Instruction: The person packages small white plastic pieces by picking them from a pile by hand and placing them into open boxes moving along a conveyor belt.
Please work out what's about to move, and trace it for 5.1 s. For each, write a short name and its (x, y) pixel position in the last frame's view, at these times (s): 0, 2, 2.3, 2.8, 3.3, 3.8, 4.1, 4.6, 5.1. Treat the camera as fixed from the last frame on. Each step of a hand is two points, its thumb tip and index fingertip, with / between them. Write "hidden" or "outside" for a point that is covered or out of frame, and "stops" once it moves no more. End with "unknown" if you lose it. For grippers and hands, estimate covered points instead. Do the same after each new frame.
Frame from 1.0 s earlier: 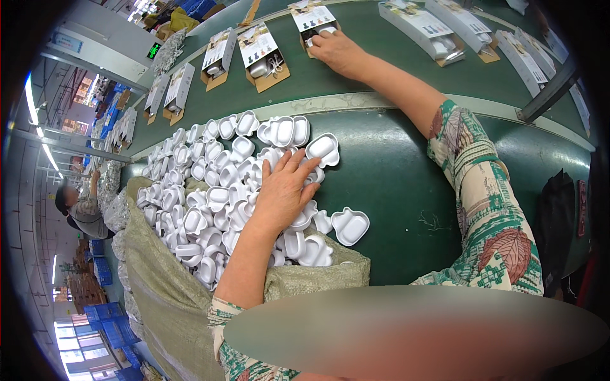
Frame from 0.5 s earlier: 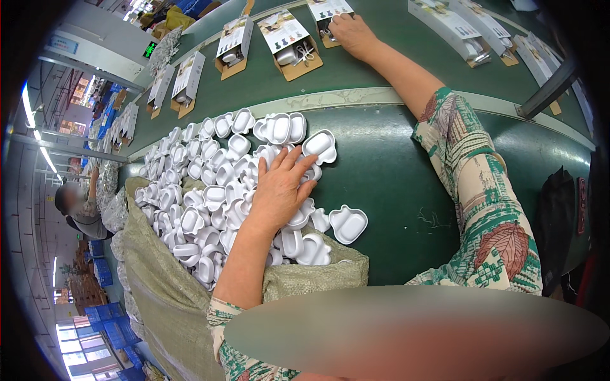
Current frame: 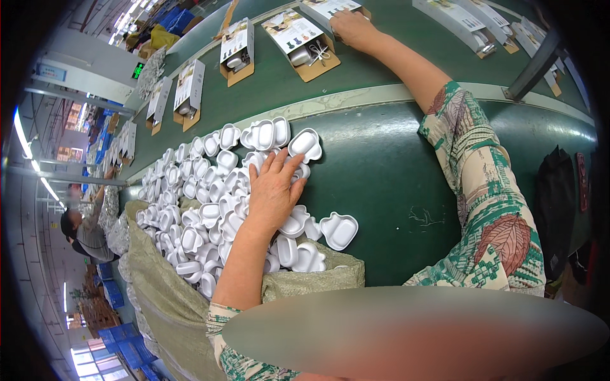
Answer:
white plastic piece: (305, 145) (368, 23) hidden hidden hidden hidden hidden hidden hidden
white plastic piece: hidden (315, 137) (315, 137) (352, 83) (401, 38) hidden hidden hidden hidden
white plastic piece: (280, 131) (296, 107) (294, 104) (298, 103) (298, 104) (304, 86) (320, 32) hidden hidden
white plastic piece: (264, 134) (287, 113) (285, 111) (289, 112) (287, 111) (282, 109) (286, 108) stops
left hand: (301, 182)/(300, 157) (296, 131)/(282, 108) (294, 131)/(280, 109) (295, 129)/(282, 108) (290, 123)/(275, 106) (285, 128)/(271, 114) (287, 128)/(273, 113) (288, 128)/(273, 113) (291, 127)/(276, 109)
right hand: (342, 32)/(337, 24) (379, 29)/(376, 26) (363, 46)/(356, 40) (365, 92)/(362, 84) (373, 58)/(368, 50) (321, 92)/(318, 88) (332, 35)/(329, 32) (361, 15)/(366, 11) (307, 121)/(302, 113)

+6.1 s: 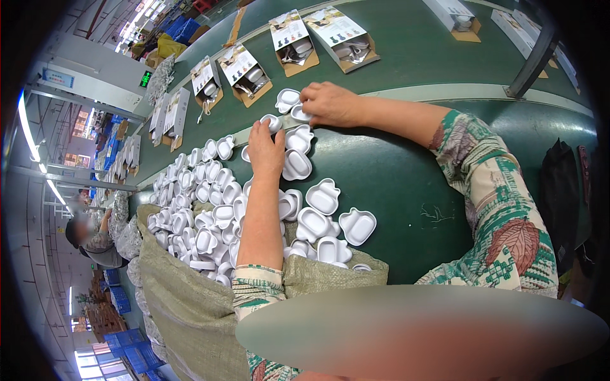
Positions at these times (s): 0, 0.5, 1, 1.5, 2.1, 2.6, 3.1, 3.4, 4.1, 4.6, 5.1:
white plastic piece: (288, 100) (288, 100) (341, 80) (338, 43) hidden hidden hidden hidden hidden hidden hidden
white plastic piece: (301, 112) (322, 48) hidden hidden hidden hidden hidden hidden hidden hidden hidden
white plastic piece: (272, 124) (274, 123) (280, 120) (291, 115) (301, 102) (349, 41) hidden hidden hidden hidden hidden
white plastic piece: hidden hidden hidden (271, 135) (284, 123) (291, 114) (293, 114) (306, 113) hidden hidden hidden
white plastic piece: (298, 140) (298, 140) (298, 140) (298, 140) (298, 140) (298, 140) (298, 140) (298, 140) (298, 140) (309, 108) (348, 33)
white plastic piece: hidden hidden hidden hidden hidden hidden (226, 148) (226, 148) (226, 148) (232, 139) (268, 109)
left hand: (280, 131)/(266, 121) (281, 134)/(269, 124) (286, 133)/(274, 121) (275, 135)/(267, 125) (286, 132)/(278, 120) (291, 134)/(283, 118) (289, 134)/(282, 123) (300, 137)/(295, 120) (261, 130)/(253, 121) (240, 143)/(228, 141) (249, 136)/(241, 125)
right hand: (315, 122)/(308, 111) (328, 53)/(324, 49) (359, 82)/(355, 78) (348, 44)/(344, 40) (317, 108)/(315, 104) (356, 48)/(350, 41) (332, 72)/(324, 62) (314, 120)/(312, 110) (327, 119)/(312, 111) (321, 125)/(314, 121) (356, 31)/(358, 29)

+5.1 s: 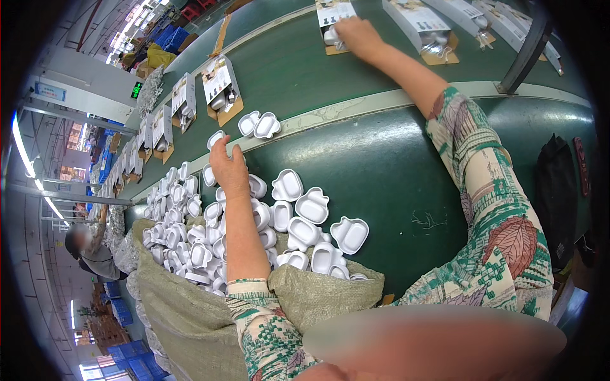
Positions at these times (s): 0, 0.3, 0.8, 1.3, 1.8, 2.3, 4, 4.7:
white plastic piece: (250, 123) (250, 123) (250, 123) (250, 123) (357, 82) (354, 88) hidden hidden
white plastic piece: (267, 126) (267, 126) (277, 129) (297, 56) hidden hidden hidden hidden
white plastic piece: (217, 142) (229, 135) (258, 123) (258, 123) (258, 123) (347, 69) hidden hidden
white plastic piece: hidden hidden hidden hidden (227, 151) (252, 129) hidden hidden
white plastic piece: hidden hidden hidden hidden hidden hidden (267, 122) (301, 67)
left hand: (236, 147)/(227, 137) (238, 151)/(227, 145) (240, 149)/(230, 142) (238, 148)/(232, 141) (230, 154)/(220, 149) (246, 145)/(241, 138) (261, 147)/(256, 133) (193, 185)/(182, 187)
right hand: (340, 34)/(342, 32) (331, 43)/(328, 38) (295, 142)/(292, 133) (312, 55)/(310, 52) (368, 86)/(365, 82) (351, 70)/(354, 71) (341, 62)/(333, 56) (313, 70)/(309, 69)

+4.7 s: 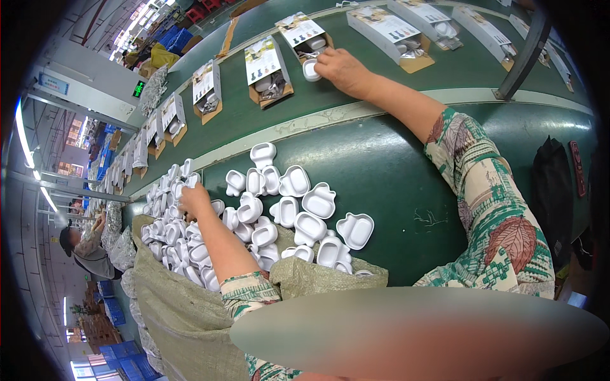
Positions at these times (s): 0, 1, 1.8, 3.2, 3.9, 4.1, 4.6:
white plastic piece: hidden (272, 128) (362, 74) hidden hidden hidden hidden
white plastic piece: hidden (290, 150) (304, 139) (389, 44) hidden hidden hidden
white plastic piece: hidden hidden (265, 133) (289, 123) (294, 65) hidden hidden
white plastic piece: (319, 201) (319, 201) (319, 201) (319, 201) (322, 194) (340, 116) hidden
left hand: (198, 181)/(186, 182) (294, 156)/(287, 139) (306, 154)/(304, 134) (286, 130)/(284, 126) (292, 69)/(281, 62) (301, 83)/(295, 69) (291, 179)/(289, 159)
right hand: (323, 73)/(319, 71) (297, 106)/(294, 103) (377, 84)/(375, 81) (396, 47)/(394, 42) (349, 200)/(344, 195) (364, 126)/(361, 120) (410, 37)/(408, 33)

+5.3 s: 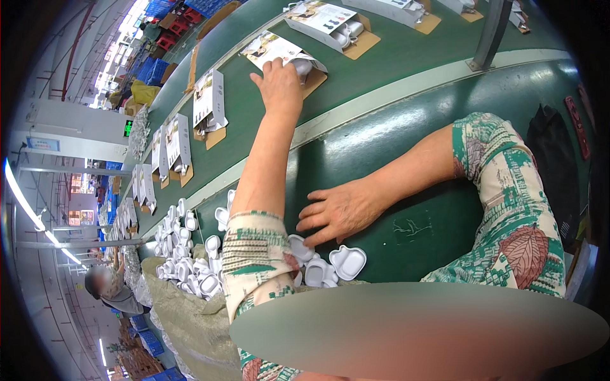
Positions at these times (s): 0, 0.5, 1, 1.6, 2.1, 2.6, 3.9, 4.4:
white plastic piece: hidden (315, 271) (272, 151) hidden hidden hidden hidden hidden
white plastic piece: hidden hidden hidden (235, 188) (268, 90) hidden hidden hidden
white plastic piece: hidden hidden (295, 203) (295, 203) (291, 193) (294, 192) (282, 164) (271, 86)
left hand: (294, 76)/(288, 72) (280, 132)/(269, 115) (249, 220)/(236, 204) (241, 177)/(237, 178) (253, 97)/(249, 100) (240, 135)/(234, 125) (266, 184)/(255, 177) (263, 182)/(254, 173)
right hand: (338, 243)/(310, 245) (341, 260)/(322, 262) (292, 156)/(284, 146) (299, 150)/(289, 144) (311, 205)/(298, 200) (309, 186)/(302, 182) (303, 173)/(297, 165) (279, 75)/(276, 72)

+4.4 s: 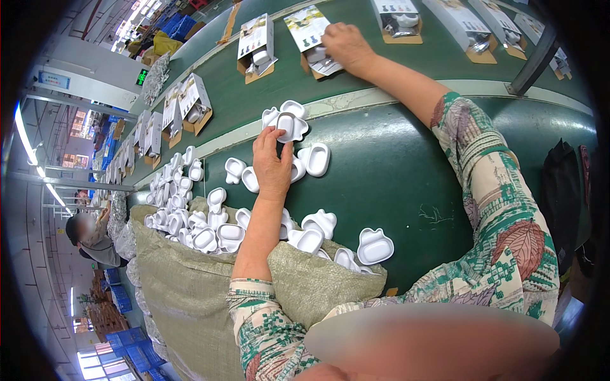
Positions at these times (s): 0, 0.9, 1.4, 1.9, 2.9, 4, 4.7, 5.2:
white plastic piece: (288, 127) (306, 105) (333, 44) hidden hidden hidden hidden hidden
white plastic piece: hidden (275, 126) (275, 126) (275, 126) (275, 126) (350, 76) hidden hidden
white plastic piece: hidden hidden hidden hidden (316, 140) (316, 140) (311, 141) (290, 67)
bunch of white plastic pieces: hidden (195, 286) (234, 237) (262, 175) (273, 163) stops
left hand: (289, 144)/(282, 132) (185, 285)/(168, 284) (235, 253)/(213, 241) (258, 187)/(234, 172) (291, 204)/(266, 172) (284, 188)/(266, 162) stops
right hand: (329, 46)/(327, 42) (317, 114)/(310, 107) (340, 48)/(335, 43) (331, 133)/(321, 123) (314, 120)/(307, 118) (356, 86)/(352, 82) (330, 146)/(319, 136) (298, 73)/(293, 65)

